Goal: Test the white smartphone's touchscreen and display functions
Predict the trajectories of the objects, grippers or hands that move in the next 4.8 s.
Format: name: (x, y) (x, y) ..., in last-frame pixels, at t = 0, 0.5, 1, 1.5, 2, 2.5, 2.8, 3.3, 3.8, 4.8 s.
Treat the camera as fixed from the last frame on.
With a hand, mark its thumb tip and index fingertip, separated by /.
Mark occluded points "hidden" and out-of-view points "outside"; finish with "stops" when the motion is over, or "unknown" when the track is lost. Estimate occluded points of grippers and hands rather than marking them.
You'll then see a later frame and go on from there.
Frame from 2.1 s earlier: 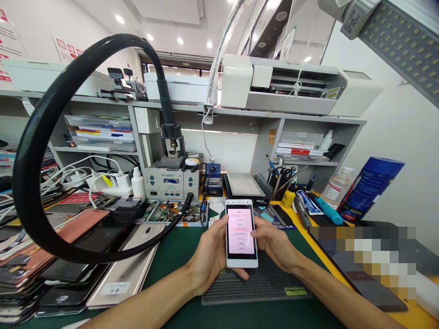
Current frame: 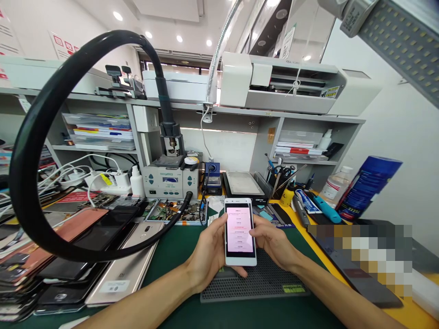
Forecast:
right hand: (250, 231)/(235, 218) (249, 230)/(235, 217) (250, 231)/(235, 219) (249, 231)/(234, 218) (249, 232)/(233, 217) (248, 233)/(234, 219) (249, 234)/(235, 220) (246, 240)/(235, 222) (244, 227)/(234, 218) (245, 223)/(234, 218)

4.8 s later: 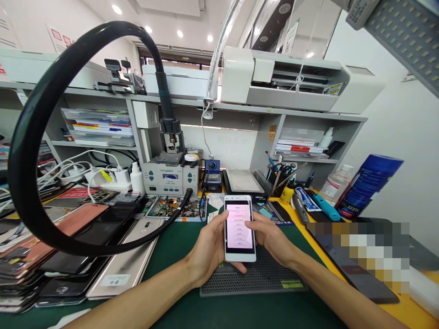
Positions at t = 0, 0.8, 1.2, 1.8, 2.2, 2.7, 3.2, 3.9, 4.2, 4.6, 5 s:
right hand: (244, 220)/(234, 215) (245, 218)/(233, 213) (244, 217)/(233, 211) (245, 215)/(232, 210) (245, 215)/(232, 210) (245, 215)/(232, 210) (245, 215)/(233, 213) (247, 210)/(232, 214) (244, 216)/(233, 216) (245, 232)/(235, 218) (245, 233)/(235, 219)

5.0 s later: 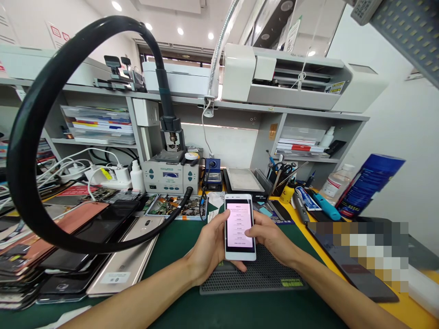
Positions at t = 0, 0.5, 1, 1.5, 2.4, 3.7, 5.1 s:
right hand: (245, 232)/(236, 217) (245, 232)/(235, 217) (245, 232)/(235, 217) (245, 231)/(235, 216) (248, 231)/(236, 217) (246, 234)/(235, 217) (249, 208)/(235, 217)

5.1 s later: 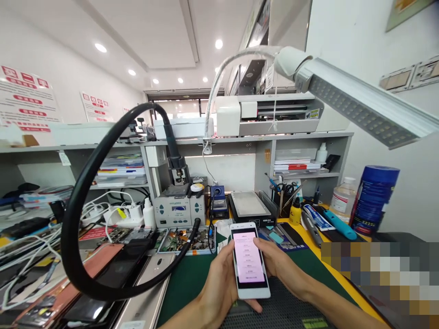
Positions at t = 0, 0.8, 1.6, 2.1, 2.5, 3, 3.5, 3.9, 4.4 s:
right hand: (254, 237)/(242, 247) (254, 255)/(243, 252) (255, 259)/(242, 249) (255, 257)/(242, 249) stops

